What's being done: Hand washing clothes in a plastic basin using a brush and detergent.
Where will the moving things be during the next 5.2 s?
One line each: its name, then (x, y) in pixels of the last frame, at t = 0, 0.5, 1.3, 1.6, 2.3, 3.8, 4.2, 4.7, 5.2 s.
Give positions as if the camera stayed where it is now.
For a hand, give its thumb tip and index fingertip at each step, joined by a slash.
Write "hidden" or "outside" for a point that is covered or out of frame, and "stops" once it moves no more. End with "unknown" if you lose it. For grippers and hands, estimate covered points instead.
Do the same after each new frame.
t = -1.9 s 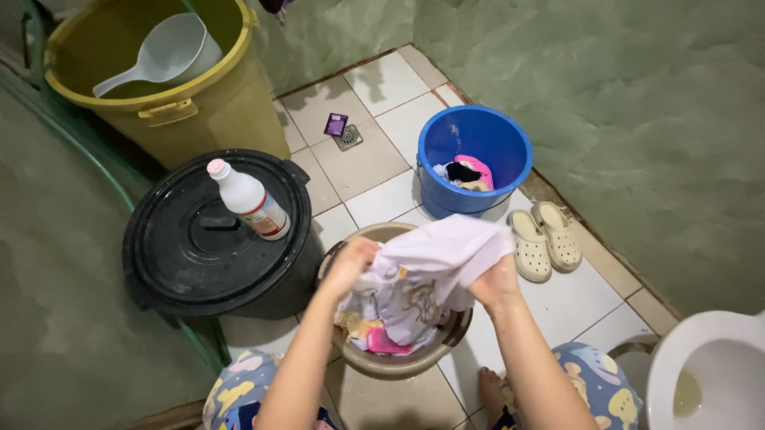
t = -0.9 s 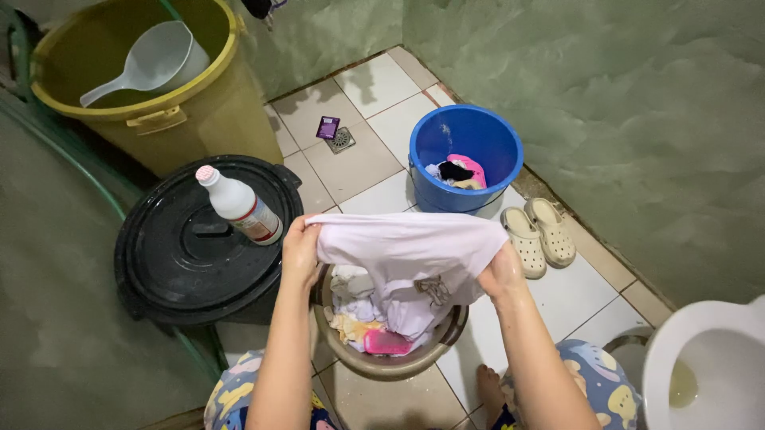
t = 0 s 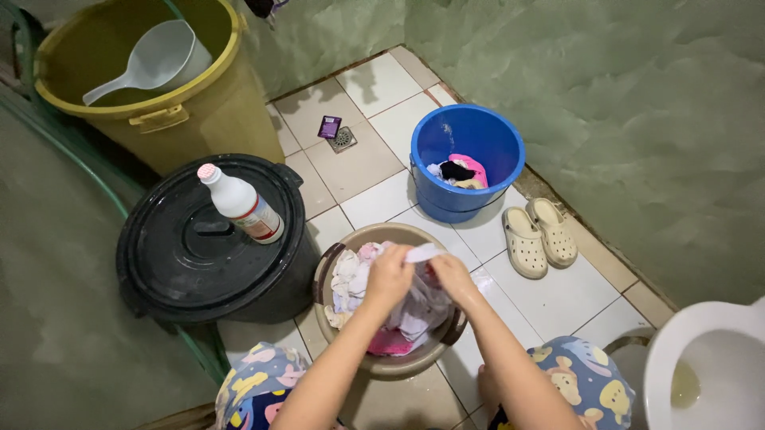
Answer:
white T-shirt with ship wheel print: (416, 296) (406, 284) (427, 278) (416, 291) (393, 288) (410, 273) (410, 272) (408, 274) (390, 287)
left hand: (409, 258)/(411, 250) (392, 248)/(395, 234) (422, 259)/(421, 235) (420, 239)/(417, 242) (431, 252)/(428, 258) (326, 217)/(361, 237) (319, 215)/(361, 237) (362, 234)/(368, 238) (395, 347)/(395, 340)
right hand: (432, 259)/(426, 262) (415, 291)/(421, 255) (439, 237)/(423, 240) (438, 255)/(442, 265) (410, 255)/(401, 259) (469, 224)/(468, 230) (464, 231)/(468, 231) (470, 238)/(462, 225) (427, 288)/(430, 288)

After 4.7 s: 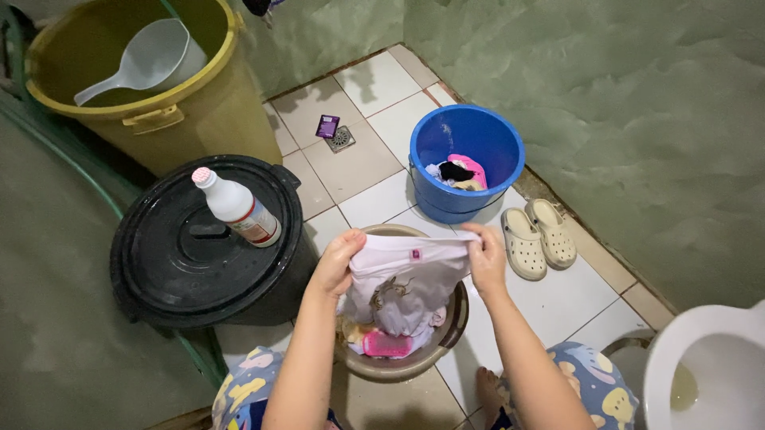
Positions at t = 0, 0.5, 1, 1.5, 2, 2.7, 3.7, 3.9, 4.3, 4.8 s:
white T-shirt with ship wheel print: (409, 277) (390, 288) (386, 290) (408, 281) (377, 280) (424, 302) (421, 299) (428, 301) (429, 297) (411, 293)
pink scrub brush: (386, 344) (386, 344) (386, 314) (345, 252) (437, 292) (414, 275) (372, 282) (387, 291) (392, 304) (369, 276)
left hand: (363, 236)/(369, 241) (395, 347)/(395, 341) (403, 354)/(389, 330) (366, 256)/(359, 231) (437, 290)/(452, 273) (427, 277)/(422, 253) (387, 264)/(393, 264) (399, 271)/(408, 271) (411, 283)/(421, 281) (369, 254)/(375, 252)
right hand: (473, 242)/(464, 228) (428, 290)/(430, 289) (429, 296)/(420, 281) (435, 254)/(408, 256) (444, 266)/(421, 266) (446, 259)/(417, 250) (445, 260)/(444, 271) (432, 277)/(441, 276) (444, 278)/(453, 267) (435, 282)/(444, 271)

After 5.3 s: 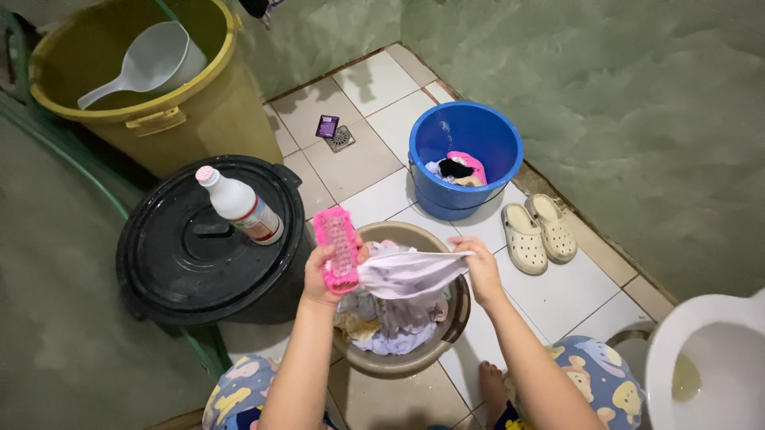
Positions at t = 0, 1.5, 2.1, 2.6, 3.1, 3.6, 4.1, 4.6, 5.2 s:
white T-shirt with ship wheel print: (410, 281) (390, 270) (421, 295) (426, 295) (415, 292) (422, 279) (422, 295) (408, 301) (400, 282)
pink scrub brush: (337, 250) (444, 287) (393, 254) (400, 260) (368, 266) (335, 287) stops
left hand: (332, 247)/(352, 235) (440, 285)/(437, 259) (402, 273)/(395, 245) (394, 269)/(390, 242) (375, 277)/(356, 247) (400, 279)/(406, 243) (417, 240)/(411, 255) (390, 240)/(381, 230) (381, 236)/(376, 230)
right hand: (462, 258)/(451, 255) (436, 267)/(417, 254) (441, 267)/(417, 245) (454, 252)/(424, 244) (456, 250)/(424, 260) (477, 241)/(460, 250) (426, 253)/(416, 253) (411, 264)/(400, 266) (436, 274)/(429, 250)

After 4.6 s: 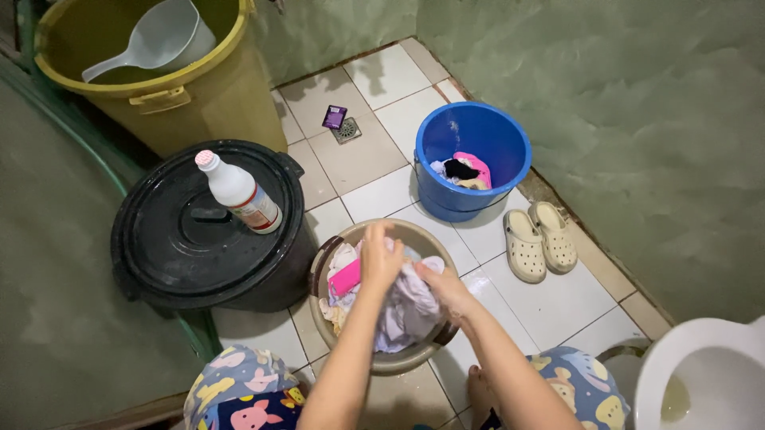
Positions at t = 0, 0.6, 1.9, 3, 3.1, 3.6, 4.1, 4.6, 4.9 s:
white T-shirt with ship wheel print: (412, 301) (407, 282) (403, 278) (432, 281) (429, 291) (440, 277) (424, 290) (419, 287) (399, 282)
left hand: (398, 238)/(390, 227) (392, 234)/(387, 227) (350, 223)/(353, 225) (377, 255)/(384, 261) (391, 235)/(406, 223) (398, 257)/(413, 240) (408, 219)/(408, 237) (414, 286)/(407, 262) (455, 285)/(439, 254)
right hand: (418, 264)/(406, 264) (443, 276)/(437, 250) (459, 246)/(457, 241) (492, 239)/(457, 235) (473, 241)/(443, 241) (501, 235)/(459, 232) (443, 260)/(424, 256) (434, 267)/(421, 264) (457, 256)/(437, 251)

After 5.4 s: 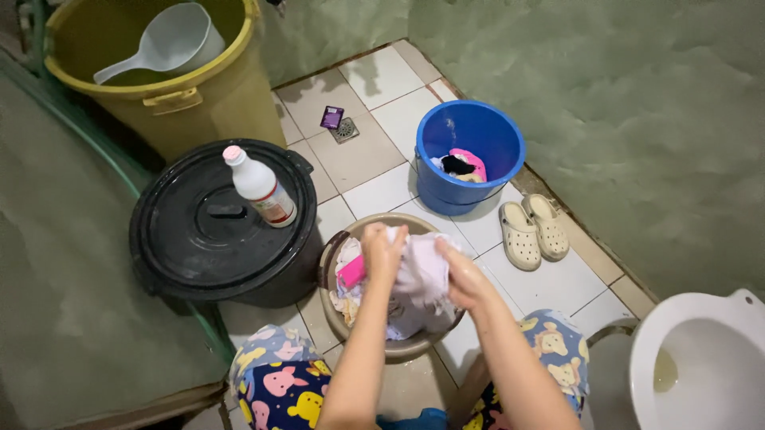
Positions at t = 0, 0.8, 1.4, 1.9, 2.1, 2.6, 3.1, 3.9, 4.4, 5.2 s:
white T-shirt with ship wheel print: (418, 275) (413, 253) (417, 248) (419, 288) (423, 275) (437, 244) (439, 235) (428, 234) (413, 235) (418, 231)
left hand: (404, 229)/(390, 230) (335, 223)/(341, 223) (334, 217)/(339, 218) (389, 244)/(389, 232) (380, 271)/(385, 254) (324, 237)/(332, 234) (293, 212)/(301, 220) (272, 208)/(282, 212) (255, 212)/(268, 215) (263, 212)/(270, 206)
right hand: (441, 236)/(418, 241) (510, 212)/(481, 207) (520, 216)/(492, 200) (439, 258)/(419, 265) (441, 238)/(418, 239) (539, 194)/(505, 184) (559, 192)/(527, 183) (544, 188)/(522, 184) (527, 182)/(493, 193) (526, 189)/(514, 180)

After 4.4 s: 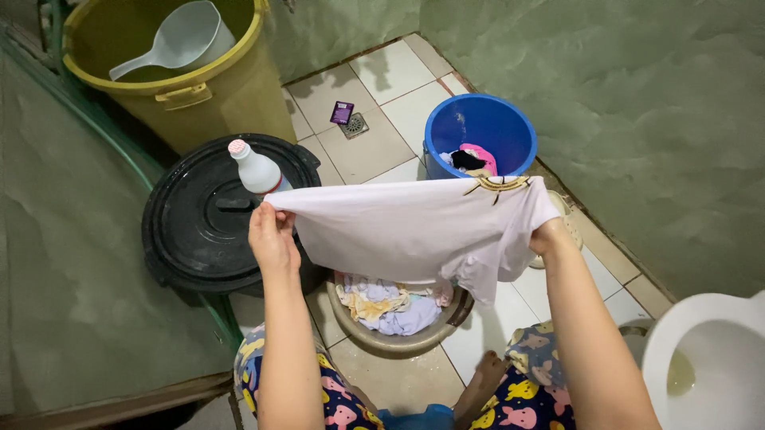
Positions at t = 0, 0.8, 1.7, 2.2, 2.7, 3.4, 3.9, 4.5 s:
white T-shirt with ship wheel print: (418, 229) (423, 224) (431, 274) (442, 275) (463, 261) (453, 245) (446, 248) (442, 259)
left hand: (263, 205)/(275, 209) (271, 206)/(278, 199) (382, 288)/(367, 276) (371, 276)/(368, 274) (347, 268)/(345, 269) (288, 231)/(294, 224) (292, 231)/(298, 229) (360, 248)/(364, 246)
right hand: (534, 176)/(500, 187) (532, 183)/(520, 174) (505, 238)/(490, 234) (518, 246)/(503, 226) (546, 230)/(533, 206) (592, 212)/(574, 194) (567, 221)/(549, 205) (504, 216)/(468, 201)

